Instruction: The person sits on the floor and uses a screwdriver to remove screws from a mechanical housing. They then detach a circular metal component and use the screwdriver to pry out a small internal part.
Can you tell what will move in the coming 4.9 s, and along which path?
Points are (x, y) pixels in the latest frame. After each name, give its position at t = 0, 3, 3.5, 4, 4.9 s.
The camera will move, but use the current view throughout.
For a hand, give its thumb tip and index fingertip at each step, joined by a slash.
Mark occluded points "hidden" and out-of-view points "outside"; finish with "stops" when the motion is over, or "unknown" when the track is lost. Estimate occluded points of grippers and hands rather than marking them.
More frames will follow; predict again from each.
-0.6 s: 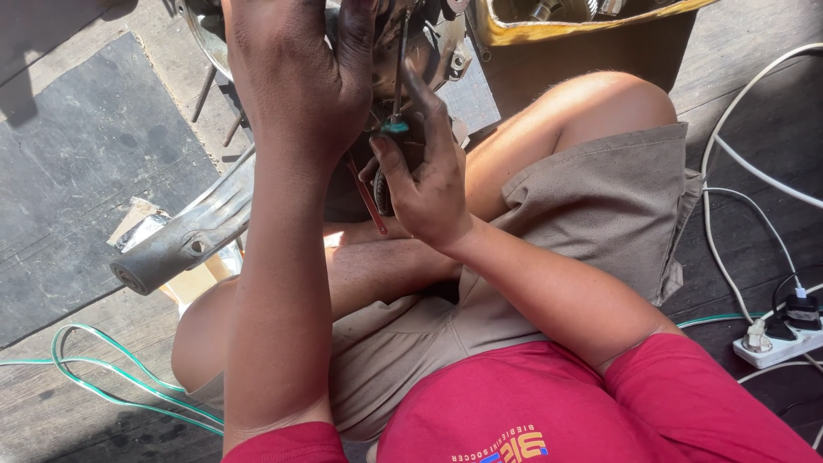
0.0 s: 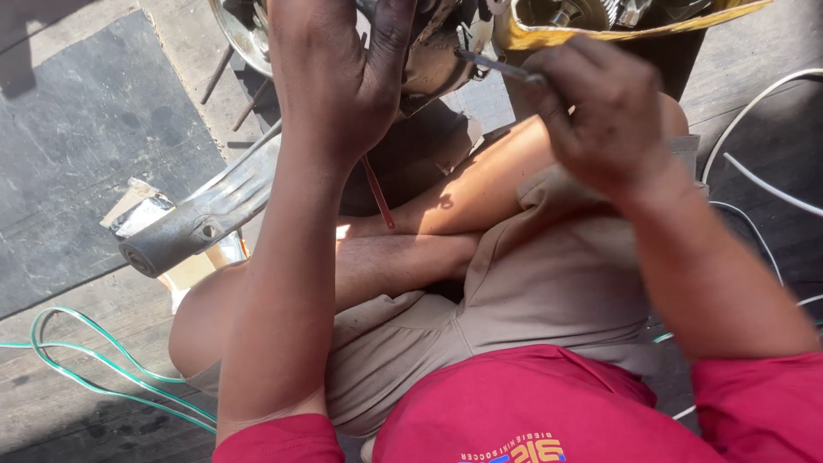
metal engine crankcase with long arm: hidden (366, 68) (371, 73) (316, 94) (343, 106)
screwdriver with black and teal handle: (534, 80) outside outside outside outside
right hand: (524, 81)/(527, 74) outside outside outside outside

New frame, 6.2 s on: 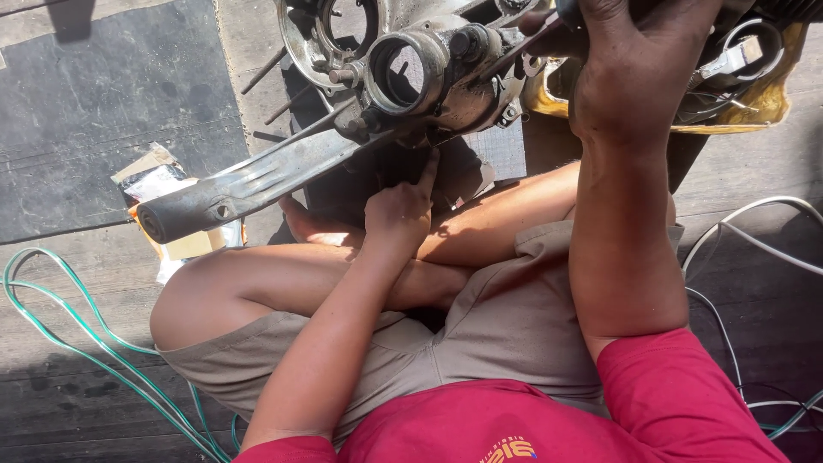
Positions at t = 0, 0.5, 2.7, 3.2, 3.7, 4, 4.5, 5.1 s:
screwdriver with black and teal handle: (556, 23) (540, 19) hidden outside outside outside outside (604, 28)
left hand: (421, 201)/(431, 150) (412, 210)/(429, 162) (415, 246)/(408, 196) (421, 228)/(404, 204) (430, 229)/(406, 193) (430, 230)/(406, 191) (430, 229)/(405, 192) (429, 207)/(426, 191)

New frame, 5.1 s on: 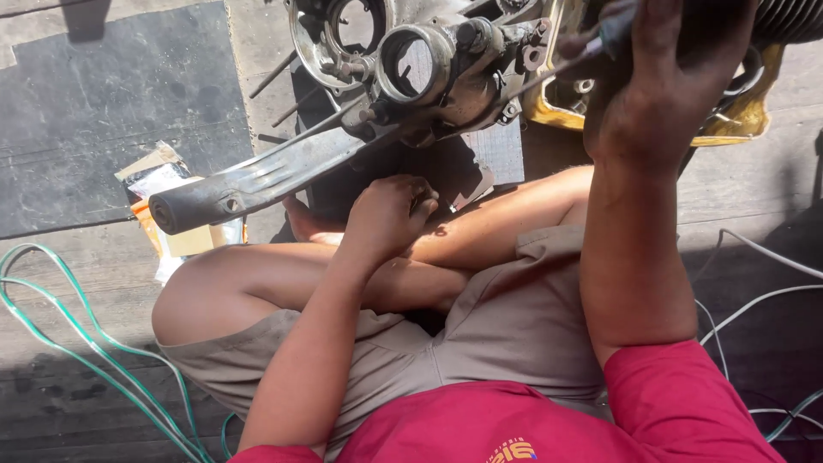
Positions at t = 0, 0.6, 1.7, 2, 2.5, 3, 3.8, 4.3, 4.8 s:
screwdriver with black and teal handle: (598, 45) (602, 160) (594, 317) (534, 216) (481, 142) (489, 151) (474, 158) stops
piece of sandpaper: (463, 176) (463, 176) (463, 176) (463, 176) (463, 176) (463, 176) (463, 176) (520, 158) (468, 205)
left hand: (429, 210)/(427, 195) (464, 219)/(459, 226) (429, 189)/(422, 188) (417, 191)/(410, 181) (427, 195)/(422, 171) (442, 196)/(441, 165) (425, 208)/(426, 200) (426, 196)/(421, 187) (428, 191)/(421, 187)
right hand: (660, 5)/outside (639, 154)/(659, 117) (573, 342)/(586, 303) (538, 234)/(547, 208) (476, 158)/(472, 141) (493, 188)/(505, 172) (501, 198)/(515, 141) (525, 158)/(530, 150) (466, 216)/(473, 216)

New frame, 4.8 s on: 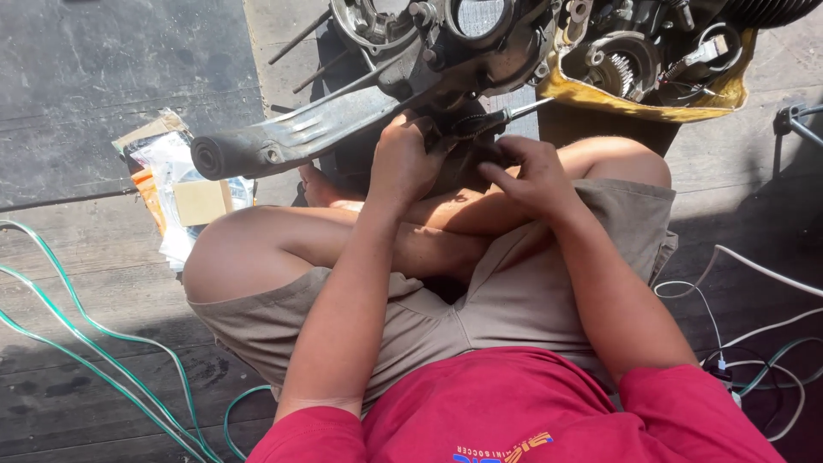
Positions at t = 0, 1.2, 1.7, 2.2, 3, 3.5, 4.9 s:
metal engine crankcase with long arm: (453, 58) (453, 44) (468, 22) (467, 17) (469, 13) (464, 18) (466, 19)
piece of sandpaper: (486, 157) (550, 93) (525, 22) (511, 36) (526, 16) (531, 16) outside
left hand: (449, 142)/(440, 141) (461, 64)/(436, 18) outside outside outside outside outside
right hand: (484, 167)/(490, 168) (543, 103)/(555, 93) (519, 41)/(525, 13) (514, 51)/(518, 19) (469, 95)/(528, 11) (460, 93)/(523, 20) (470, 84)/outside

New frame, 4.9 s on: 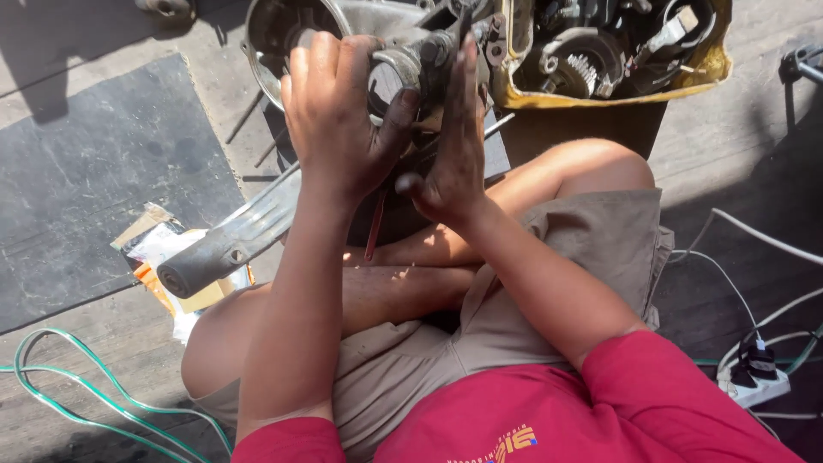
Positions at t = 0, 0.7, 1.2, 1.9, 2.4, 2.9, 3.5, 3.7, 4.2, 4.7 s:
piece of sandpaper: (460, 39) (449, 94) (445, 100) (439, 101) (445, 90) (447, 62) (448, 60) (433, 77) (442, 64) (461, 72)
left hand: (419, 89)/(378, 47) (423, 92)/(380, 50) (423, 95)/(381, 55) (421, 89)/(378, 52) (420, 96)/(381, 51) (418, 97)/(375, 54) (413, 82)/(366, 28) (415, 81)/(376, 43) (420, 89)/(370, 39) (423, 92)/(366, 28)
right hand: (402, 180)/(463, 62) (395, 207)/(449, 96) (405, 198)/(448, 108) (403, 206)/(438, 101) (397, 191)/(456, 81) (420, 159)/(451, 46) (415, 170)/(447, 45) (387, 214)/(428, 92) (403, 138)/(440, 37) (465, 94)/(465, 64)

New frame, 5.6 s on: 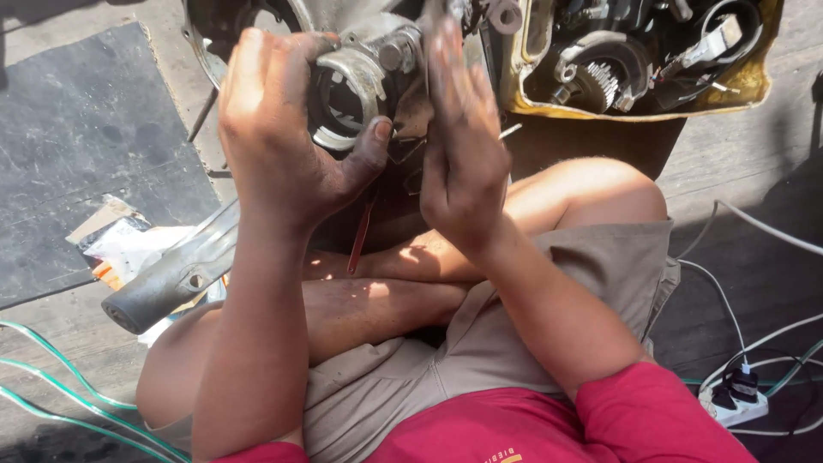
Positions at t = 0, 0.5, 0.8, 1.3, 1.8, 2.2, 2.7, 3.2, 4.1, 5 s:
metal engine crankcase with long arm: (347, 122) (350, 146) (353, 158) (355, 162) (351, 171) (346, 175) (345, 175) (338, 174) (346, 162) (343, 160)
piece of sandpaper: (432, 39) (393, 23) (451, 85) (445, 120) (433, 154) (469, 155) (420, 152) (405, 155) (416, 147) (394, 179)
left hand: (401, 112)/(340, 43) (400, 150)/(345, 79) (404, 143)/(341, 84) (396, 152)/(339, 93) (398, 154)/(339, 102) (404, 151)/(338, 108) (401, 155)/(337, 103) (387, 157)/(336, 100) (380, 153)/(339, 98) (372, 158)/(334, 100)
right hand: (433, 121)/(435, 49) (436, 122)/(410, 39) (442, 147)/(448, 77) (400, 174)/(434, 131) (435, 173)/(431, 157) (461, 160)/(458, 159) (429, 160)/(414, 152) (426, 160)/(414, 151) (426, 146)/(420, 147) (415, 164)/(403, 155)

